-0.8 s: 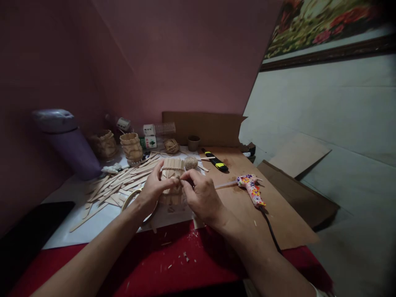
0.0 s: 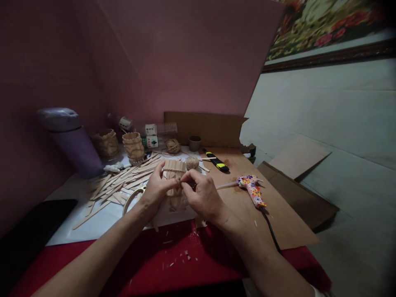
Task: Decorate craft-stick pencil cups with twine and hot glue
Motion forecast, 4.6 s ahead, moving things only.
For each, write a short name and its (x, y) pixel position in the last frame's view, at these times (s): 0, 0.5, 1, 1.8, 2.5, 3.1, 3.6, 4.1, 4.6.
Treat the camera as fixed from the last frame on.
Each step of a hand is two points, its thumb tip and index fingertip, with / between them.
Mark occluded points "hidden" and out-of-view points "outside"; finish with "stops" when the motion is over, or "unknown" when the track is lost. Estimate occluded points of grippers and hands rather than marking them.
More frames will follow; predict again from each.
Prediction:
left hand: (183, 179)/(174, 162) (179, 178)/(175, 163) (182, 180)/(178, 165) (179, 183)/(179, 170) (179, 181)/(176, 173) (177, 180)/(176, 173) (178, 179)/(175, 164) stops

